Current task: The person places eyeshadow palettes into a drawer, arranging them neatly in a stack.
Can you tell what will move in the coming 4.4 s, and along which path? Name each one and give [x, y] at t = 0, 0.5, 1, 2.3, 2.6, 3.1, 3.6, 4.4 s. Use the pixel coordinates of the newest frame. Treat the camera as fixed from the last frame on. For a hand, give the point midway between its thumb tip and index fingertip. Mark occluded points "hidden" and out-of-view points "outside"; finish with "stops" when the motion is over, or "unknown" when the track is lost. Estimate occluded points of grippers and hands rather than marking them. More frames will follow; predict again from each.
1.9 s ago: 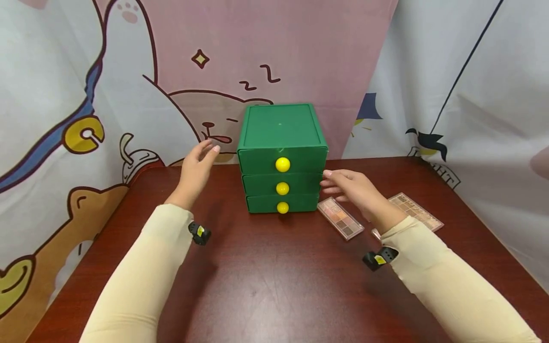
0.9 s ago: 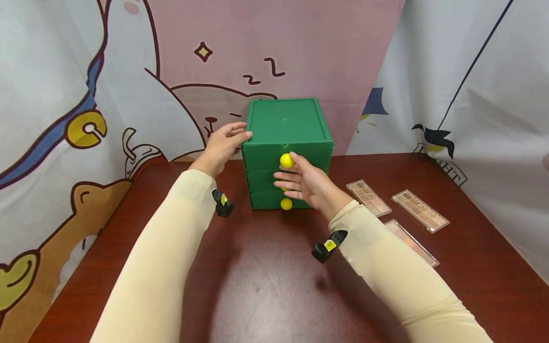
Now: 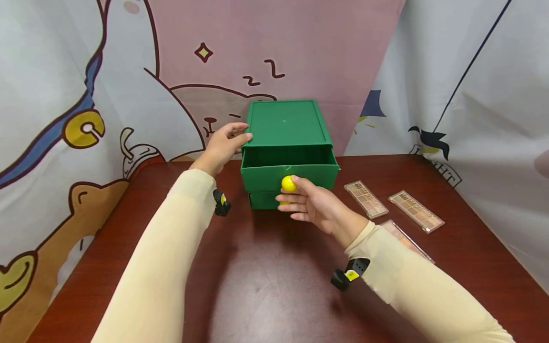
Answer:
green top drawer with yellow knob: [289, 171] [292, 178] [292, 182] [290, 189] stops
pink eyeshadow palette: [407, 242] [407, 242] [407, 242] [407, 242] [407, 242] [405, 245] [405, 244] [407, 183]
right hand: [292, 184] [295, 200] [296, 207] [340, 230] [391, 221] [414, 242] [415, 249] [422, 191]

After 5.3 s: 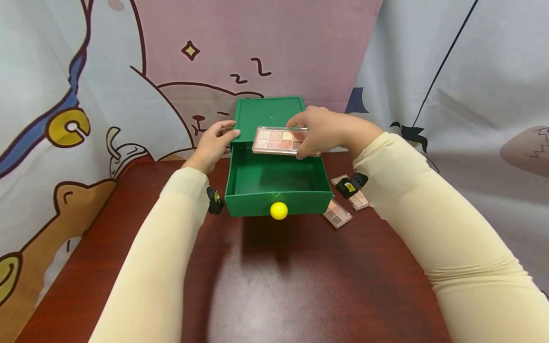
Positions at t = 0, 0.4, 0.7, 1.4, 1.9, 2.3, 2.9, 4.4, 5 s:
pink eyeshadow palette: [285, 142] [269, 155] [269, 161] [269, 180] stops
beige eyeshadow palette: [398, 201] [398, 201] [398, 201] [398, 201] [398, 201] [398, 201] [398, 201] [376, 151] [327, 112]
right hand: [298, 140] [278, 151] [277, 158] [273, 146] [338, 110] [383, 145] [408, 190] [384, 156] [336, 117]

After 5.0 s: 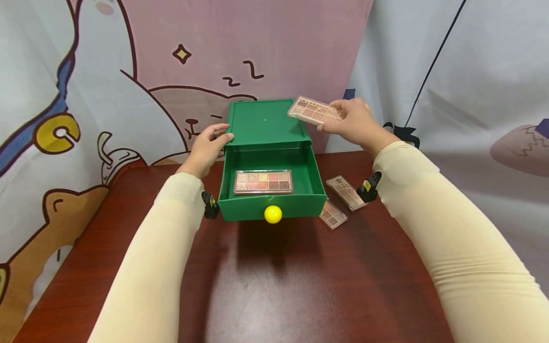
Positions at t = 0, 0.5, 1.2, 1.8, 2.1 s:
beige eyeshadow palette: [319, 114] [285, 128] [262, 157] [259, 168] [261, 178]
right hand: [329, 119] [296, 128] [270, 153] [268, 162] [280, 138]

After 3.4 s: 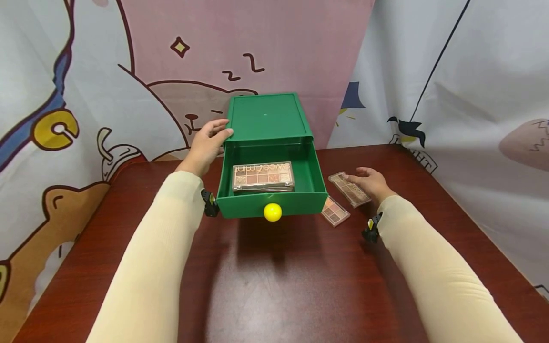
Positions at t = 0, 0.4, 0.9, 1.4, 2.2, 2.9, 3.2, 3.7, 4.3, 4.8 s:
beige eyeshadow palette: [350, 189] [349, 189] [349, 189] [350, 182] [347, 122] [295, 124] [277, 146] [258, 161] [259, 174] [259, 175]
right hand: [358, 173] [358, 189] [359, 194] [361, 185] [357, 128] [311, 129] [290, 144] [268, 155] [266, 154] [316, 131]

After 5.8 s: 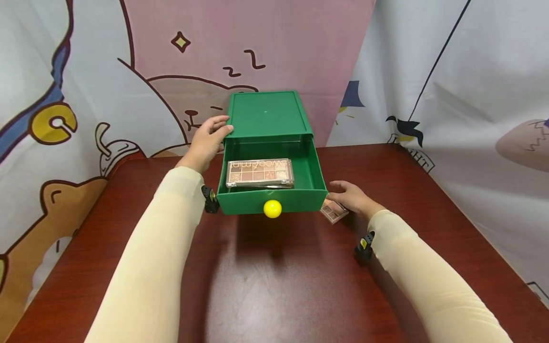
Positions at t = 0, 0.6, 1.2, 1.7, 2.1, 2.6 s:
pink eyeshadow palette: [330, 208] [329, 206] [329, 205] [340, 169] [347, 131] [319, 109]
right hand: [334, 189] [334, 208] [336, 205] [352, 174] [359, 141] [333, 120]

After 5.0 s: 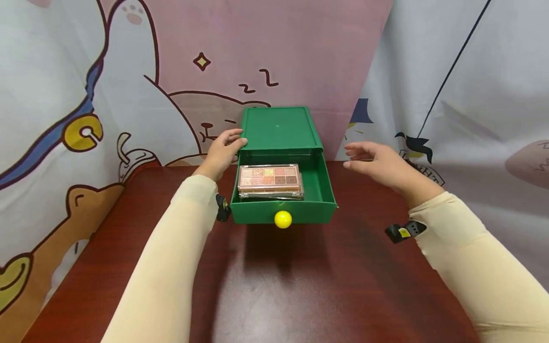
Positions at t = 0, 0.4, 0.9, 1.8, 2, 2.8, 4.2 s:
green top drawer with yellow knob: [283, 192] [283, 192] [283, 192] [283, 192] [282, 191] [282, 185] [281, 167]
right hand: [351, 156] [346, 206] [316, 243] [284, 223] [284, 220] [286, 200] [285, 170]

